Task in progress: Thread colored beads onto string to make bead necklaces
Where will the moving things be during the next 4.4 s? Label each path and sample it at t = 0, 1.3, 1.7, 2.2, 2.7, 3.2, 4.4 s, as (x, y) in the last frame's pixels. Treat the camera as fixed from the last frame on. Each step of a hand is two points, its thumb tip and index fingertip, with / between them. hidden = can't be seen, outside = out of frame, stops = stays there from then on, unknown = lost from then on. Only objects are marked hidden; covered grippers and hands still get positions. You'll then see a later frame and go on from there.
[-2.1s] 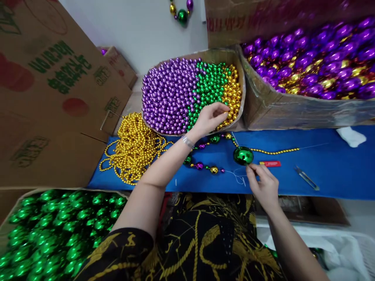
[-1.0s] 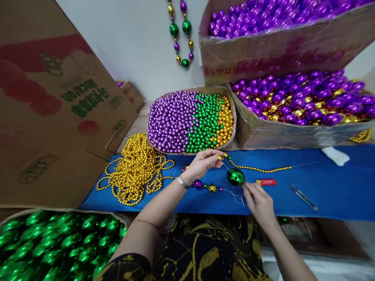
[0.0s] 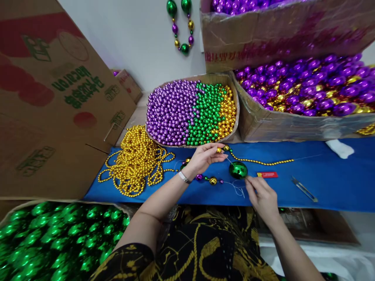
long metal needle with white thread: (231, 162) (229, 162) (233, 164) (237, 166) (251, 165) hidden hidden
large green oval bead: (238, 169) (235, 169) (232, 173) (234, 176) (240, 180) (242, 180) hidden
small gold bead: (219, 151) (221, 153) (228, 166) (237, 172) (245, 179) (249, 179) (223, 174)
left hand: (219, 147)/(224, 146) (221, 150)/(222, 149) (230, 164)/(230, 164) (234, 161)/(237, 156) (246, 185)/(246, 163) (250, 185)/(251, 179) (215, 173)/(219, 168)
right hand: (247, 183)/(243, 177) (245, 181)/(241, 176) (239, 179)/(237, 173) (237, 172)/(233, 169) (246, 174)/(240, 172) (251, 174)/(246, 170) outside

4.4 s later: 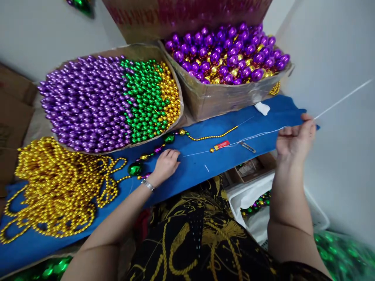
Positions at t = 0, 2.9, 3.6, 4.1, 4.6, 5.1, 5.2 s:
long metal needle with white thread: hidden (248, 122) (228, 124) (195, 148) (190, 151) (179, 160) (176, 164)
purple oval bead: hidden hidden hidden (165, 131) (164, 144) (111, 147) (119, 150)
left hand: (178, 161)/(181, 155) (150, 109)/(155, 108) (214, 63)/(206, 71) (160, 125)/(168, 125) (162, 143)/(165, 135) (100, 144)/(118, 134) (107, 148)/(126, 139)
right hand: (314, 117)/(302, 118) (242, 138)/(238, 134) (229, 145)/(224, 143) (207, 163)/(202, 159) (205, 165)/(198, 161) (196, 174)/(189, 169) (193, 176)/(185, 172)

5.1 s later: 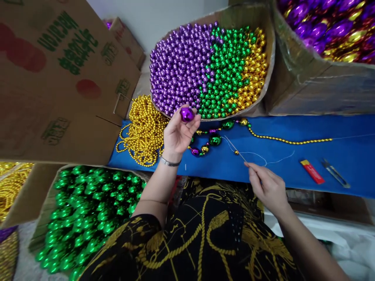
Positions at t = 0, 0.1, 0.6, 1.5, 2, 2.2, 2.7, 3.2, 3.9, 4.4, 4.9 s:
long metal needle with white thread: (236, 151) (232, 153) (228, 154) (232, 154) (236, 155) (230, 141) (240, 138) (241, 138) (243, 135) (254, 137) (279, 128)
purple oval bead: (187, 115) (190, 119) (207, 130) (218, 139) (225, 144) (238, 151) (250, 152) (251, 152) (252, 149) (261, 148) (286, 147)
small green bead: hidden hidden hidden hidden hidden hidden hidden hidden (232, 119) (257, 123) (282, 136)
left hand: (183, 109)/(194, 105) (185, 115)/(197, 112) (202, 126)/(206, 127) (219, 141)/(218, 132) (229, 149)/(227, 140) (218, 132)/(217, 122) (244, 104)/(246, 105) (226, 105)/(227, 103) (232, 118)/(237, 115) (259, 126)/(266, 113) (326, 60)/(334, 62)
right hand: (250, 172)/(244, 164) (246, 173)/(239, 165) (242, 173)/(235, 166) (243, 170)/(237, 163) (242, 167)/(236, 161) (246, 164)/(240, 159) (255, 164)/(250, 159) (257, 164)/(252, 160) (257, 161)/(252, 157) (266, 159)/(259, 156) (289, 158)/(282, 155)

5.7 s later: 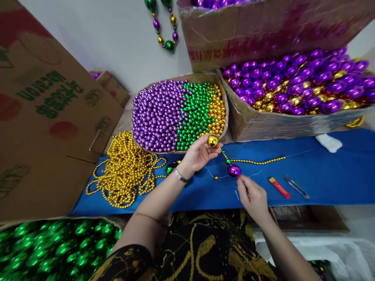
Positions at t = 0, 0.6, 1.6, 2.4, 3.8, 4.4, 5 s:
long metal needle with white thread: (224, 155) (220, 160) (230, 177) (227, 178) (207, 156) hidden hidden
purple oval bead: (234, 170) (228, 170) (222, 172) (222, 172) (222, 174) (229, 178) (232, 174)
small green bead: (229, 161) (221, 163) (218, 167) (219, 165) (218, 168) hidden hidden
gold oval bead: (213, 141) (211, 154) (204, 161) (214, 158) (211, 162) (225, 172) (229, 167)
small light purple bead: hidden hidden hidden (171, 130) (189, 154) (203, 162) (216, 170)
left hand: (211, 137)/(216, 137) (211, 152)/(215, 147) (208, 161)/(213, 154) (182, 130)/(184, 129) (197, 148)/(204, 147) (223, 167)/(222, 167) (191, 176)/(192, 175)
right hand: (239, 182)/(234, 177) (234, 181)/(230, 177) (229, 180)/(226, 176) (225, 179)/(225, 178) (230, 182)/(228, 182) (234, 180)/(233, 173) (239, 166)/(234, 163)

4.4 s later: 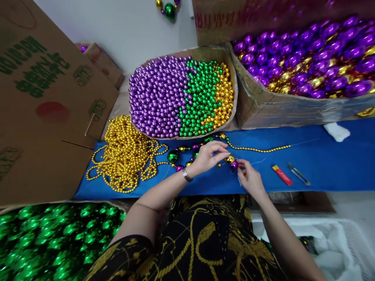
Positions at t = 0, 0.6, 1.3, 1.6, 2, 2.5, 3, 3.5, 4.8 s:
long metal needle with white thread: hidden hidden (229, 139) (211, 154) (204, 162) (205, 161) (206, 163) (203, 165) (217, 175)
purple oval bead: (234, 165) (242, 160) (239, 160) stops
gold oval bead: (230, 159) (237, 154) (226, 159) (221, 162) stops
small light purple bead: (217, 147) (229, 156) (212, 170) stops
large green oval bead: hidden hidden hidden (93, 178) (179, 148) (182, 146) (181, 149) (184, 148) (202, 165)
left hand: (231, 154)/(229, 154) (198, 163)/(198, 161) (109, 224)/(101, 221) (99, 186)/(87, 172) (169, 148)/(176, 141) (176, 148)/(179, 140) (176, 148)/(179, 140) (177, 147)/(177, 144) (202, 170)/(197, 158)
right hand: (238, 167)/(237, 161) (247, 153)/(241, 150) (229, 160)/(224, 156) (217, 172)/(211, 165) (219, 179)/(211, 172) (220, 178)/(214, 171) (223, 178)/(216, 171) (220, 180)/(214, 174) (225, 185)/(220, 181)

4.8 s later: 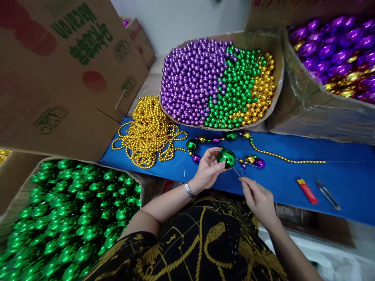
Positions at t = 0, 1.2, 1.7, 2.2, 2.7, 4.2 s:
long metal needle with white thread: (237, 173) (254, 147) (252, 144) (242, 148) (238, 149) (341, 151)
large green oval bead: (226, 158) (259, 161) (258, 160) (249, 161) (247, 164) (259, 175)
small gold bead: hidden (243, 120) (245, 116) (234, 134) (234, 138) (264, 175)
left hand: (226, 163)/(221, 150) (246, 124)/(246, 122) (245, 116)/(247, 114) (233, 134)/(237, 130) (234, 138)/(239, 134) (257, 182)/(269, 171)
right hand: (244, 185)/(239, 179) (261, 175)/(257, 176) (262, 176)/(258, 174) (255, 177)/(251, 172) (256, 178)/(251, 172) (316, 174)/(304, 176)

